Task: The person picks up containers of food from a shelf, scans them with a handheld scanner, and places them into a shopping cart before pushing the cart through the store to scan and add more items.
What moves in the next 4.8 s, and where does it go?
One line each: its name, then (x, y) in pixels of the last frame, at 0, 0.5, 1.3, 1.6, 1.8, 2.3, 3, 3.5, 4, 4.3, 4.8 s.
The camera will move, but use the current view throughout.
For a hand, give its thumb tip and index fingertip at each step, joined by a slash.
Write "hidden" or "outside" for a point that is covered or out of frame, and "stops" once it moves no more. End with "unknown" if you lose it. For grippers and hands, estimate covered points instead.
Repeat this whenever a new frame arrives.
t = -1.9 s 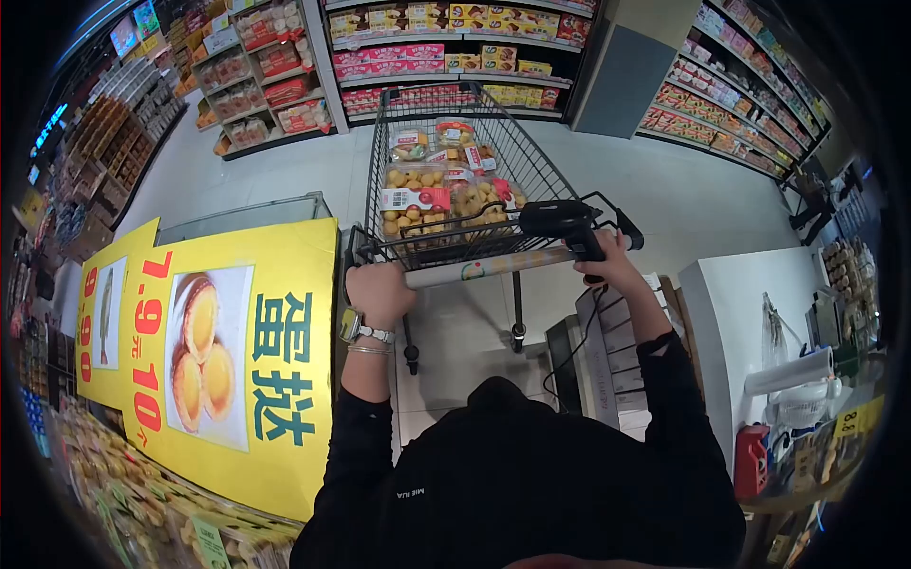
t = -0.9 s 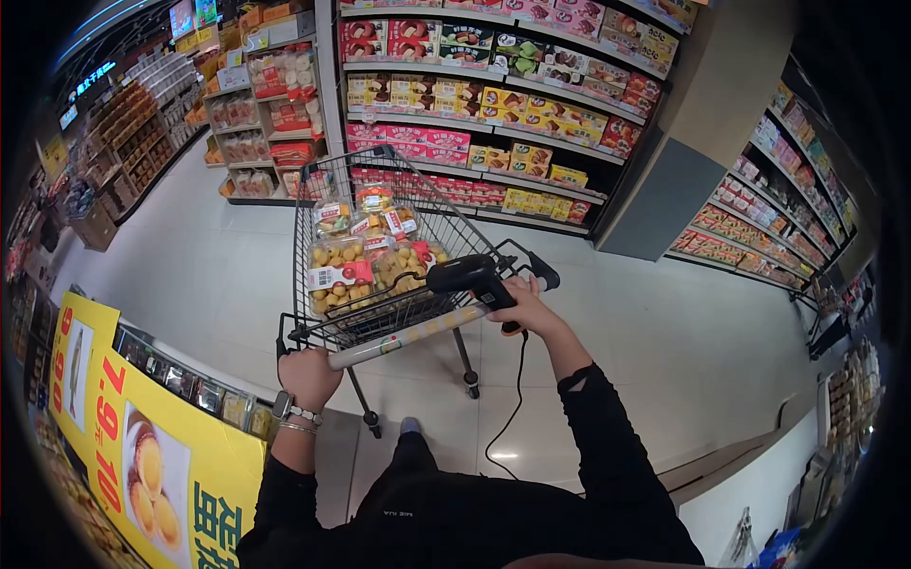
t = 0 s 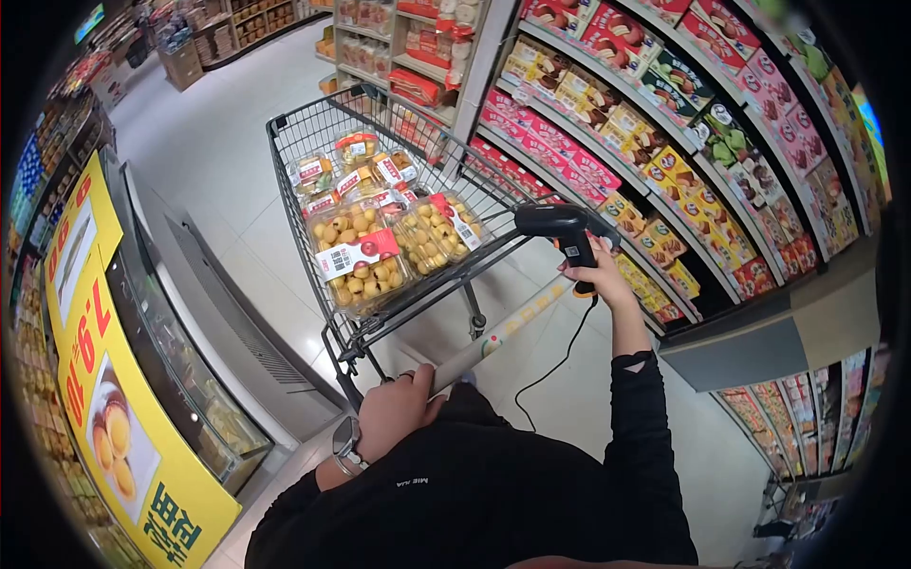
wire shopping cart: (391, 228) (382, 137) (279, 70) (256, 55) (246, 48) (243, 28) (207, 36) (182, 46) (169, 52) (157, 53) (147, 58)
black handheld barcode scanner: (564, 232) (517, 115) (355, 33) (318, 19) (301, 12) outside outside outside (204, 7) (184, 18) (168, 25)
left hand: (442, 399)/(421, 383) (459, 233)/(431, 218) (287, 98)/(281, 101) (257, 74)/(250, 78) (246, 62)/(240, 65) (246, 33)/(241, 37) (224, 29)/(221, 32) (206, 27)/(206, 28) (193, 30)/(192, 31) (176, 36)/(174, 38) (166, 39)/(164, 40)
right hand: (567, 274)/(567, 269) (533, 147)/(531, 139) (371, 48)/(374, 45) (330, 30)/(332, 28) (313, 22)/(314, 19) (294, 3)/(294, 1) (258, 1)/(256, 3) outside/(232, 2) (214, 7)/(212, 8) (192, 17)/(189, 19) (175, 23)/(172, 26)

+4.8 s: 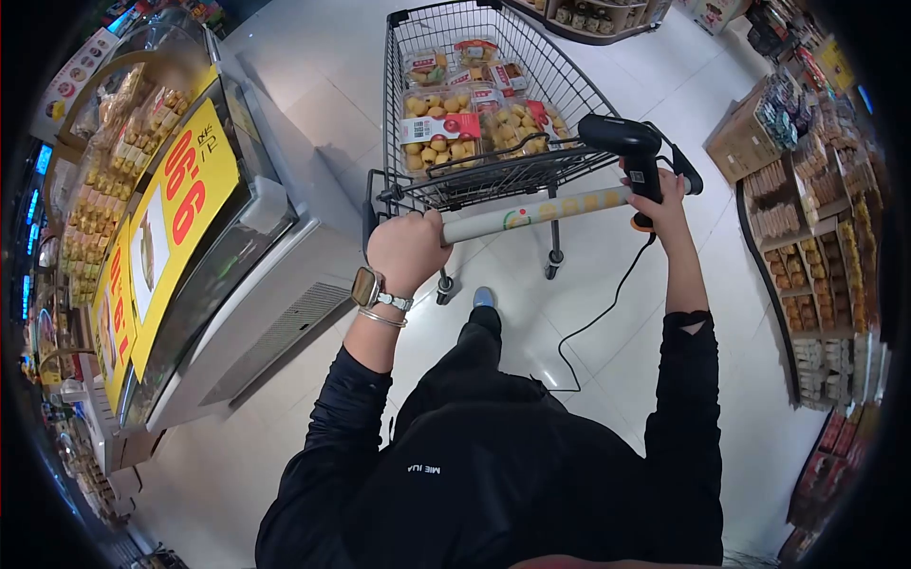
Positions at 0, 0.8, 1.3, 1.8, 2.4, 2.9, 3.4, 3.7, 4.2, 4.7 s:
wire shopping cart: (477, 117) (413, 27) outside outside outside outside outside stops
black handheld barcode scanner: (629, 149) outside outside outside outside outside outside stops
clear pastry box with red and white label: (440, 129) (440, 129) (440, 129) (440, 129) (440, 129) (440, 129) outside outside outside outside
left hand: (436, 240)/(421, 234) (408, 66)/(397, 61) (398, 15)/(390, 12) outside outside outside outside (299, 1)/(287, 2) (306, 2)/(299, 10) outside
right hand: (624, 197)/(625, 179) (525, 6)/(530, 6) outside outside outside outside outside outside outside outside

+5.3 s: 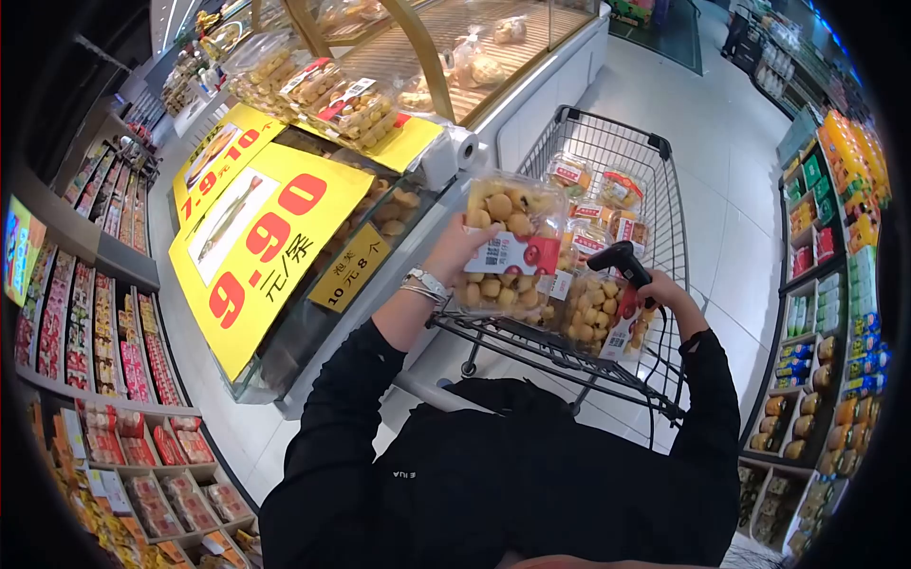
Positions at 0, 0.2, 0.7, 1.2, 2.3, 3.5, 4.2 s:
black handheld barcode scanner: (622, 262) (616, 251) (598, 238) (626, 217) (575, 260) stops
clear pastry box with red and white label: (512, 250) (493, 207) (489, 167) (477, 152) (498, 159) (527, 161) (342, 99)
clear pastry box with red and white label: (608, 316) (608, 316) (608, 316) (608, 316) (609, 217) (640, 170) (541, 155)
left hand: (500, 228)/(485, 220) (482, 187)/(479, 184) (449, 119)/(458, 123) (464, 106)/(474, 113) (492, 104)/(497, 113) (485, 112)/(505, 122) (269, 105)/(298, 90)
right hand: (640, 297)/(634, 284) (636, 286)/(631, 268) (589, 251)/(592, 228) (620, 221)/(623, 210) (621, 206)/(618, 191) (651, 165)/(659, 172) (566, 152)/(545, 144)

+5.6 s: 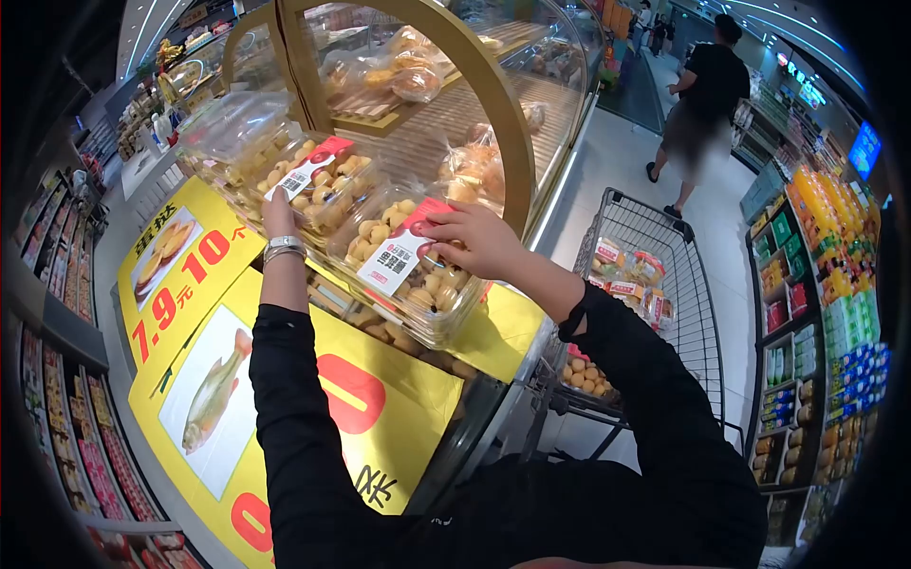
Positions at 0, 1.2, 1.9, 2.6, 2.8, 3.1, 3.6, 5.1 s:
wire shopping cart: (633, 313) (708, 327) (737, 333) (744, 277) (734, 240) (715, 186) (706, 142) (674, 74)
black handheld barcode scanner: hidden (670, 329) (828, 407) (758, 340) (757, 305) (756, 254) (752, 191) (709, 106)
clear pastry box with red and white label: (316, 178) (346, 181) (346, 181) (346, 181) (346, 181) (346, 181) (346, 181) hidden
clear pastry box with red and white label: (406, 259) (430, 264) (430, 264) (430, 264) (430, 264) (430, 264) (430, 264) hidden
left hand: (277, 185)/(283, 186) (622, 461)/(626, 452) (673, 442)/(674, 434) (690, 351)/(686, 345) (690, 296)/(685, 292) (683, 225)/(680, 223) (688, 164)/(685, 163) (662, 84)/(660, 84)
right hand: (436, 249)/(425, 232) (715, 364)/(716, 352) (826, 434)/(823, 418) (772, 355)/(774, 351) (769, 311)/(772, 308) (759, 250)/(762, 249) (749, 184)/(753, 184) (704, 95)/(708, 96)

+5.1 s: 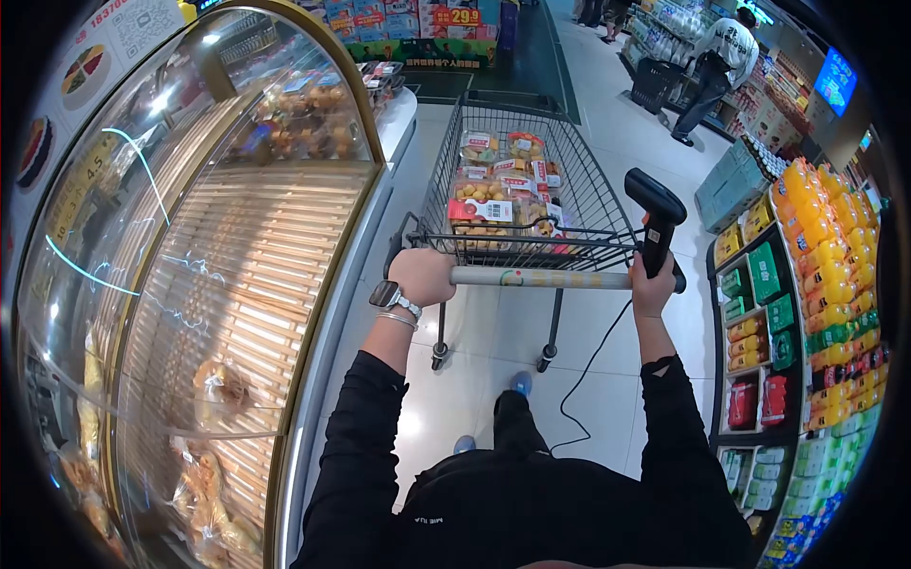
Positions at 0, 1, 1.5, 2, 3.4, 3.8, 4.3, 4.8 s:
wire shopping cart: (510, 192) (538, 78) (511, 50) (499, 35) (439, 16) (426, 17) (407, 16) (378, 15)
black handheld barcode scanner: (658, 213) (615, 67) (580, 34) (562, 17) outside outside outside outside
left hand: (445, 285)/(443, 277) (516, 105)/(511, 105) (504, 66)/(501, 67) (511, 42)/(509, 44) (486, 3)/(479, 3) outside (436, 8)/(429, 7) (365, 24)/(357, 19)
right hand: (638, 253)/(651, 253) (612, 87)/(619, 85) (578, 48)/(585, 48) (563, 28)/(571, 27) outside outside outside outside

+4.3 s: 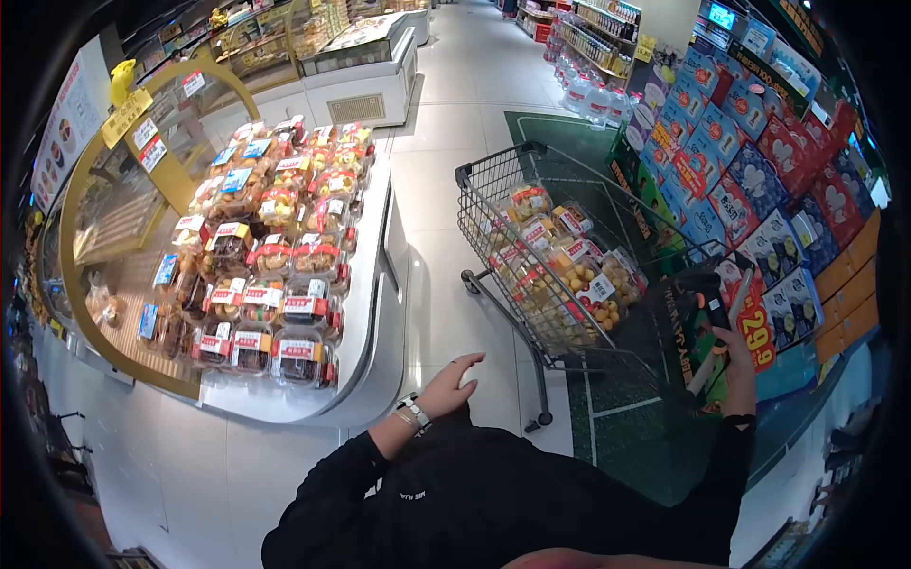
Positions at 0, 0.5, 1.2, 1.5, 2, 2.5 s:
wire shopping cart: (569, 263) (550, 193) (542, 134) (528, 133) (505, 137) (523, 127)
black handheld barcode scanner: (707, 299) (676, 256) (577, 152) (570, 153) (563, 157) (580, 158)
left hand: (475, 383)/(483, 353) (465, 195)/(474, 167) (482, 144)/(486, 140) (477, 143)/(485, 139) (466, 144)/(477, 140) (472, 132)/(482, 130)
right hand: (715, 332)/(715, 315) (660, 281)/(670, 274) (584, 158)/(589, 160) (577, 153)/(579, 157) (567, 155)/(570, 162) (591, 157)/(590, 153)

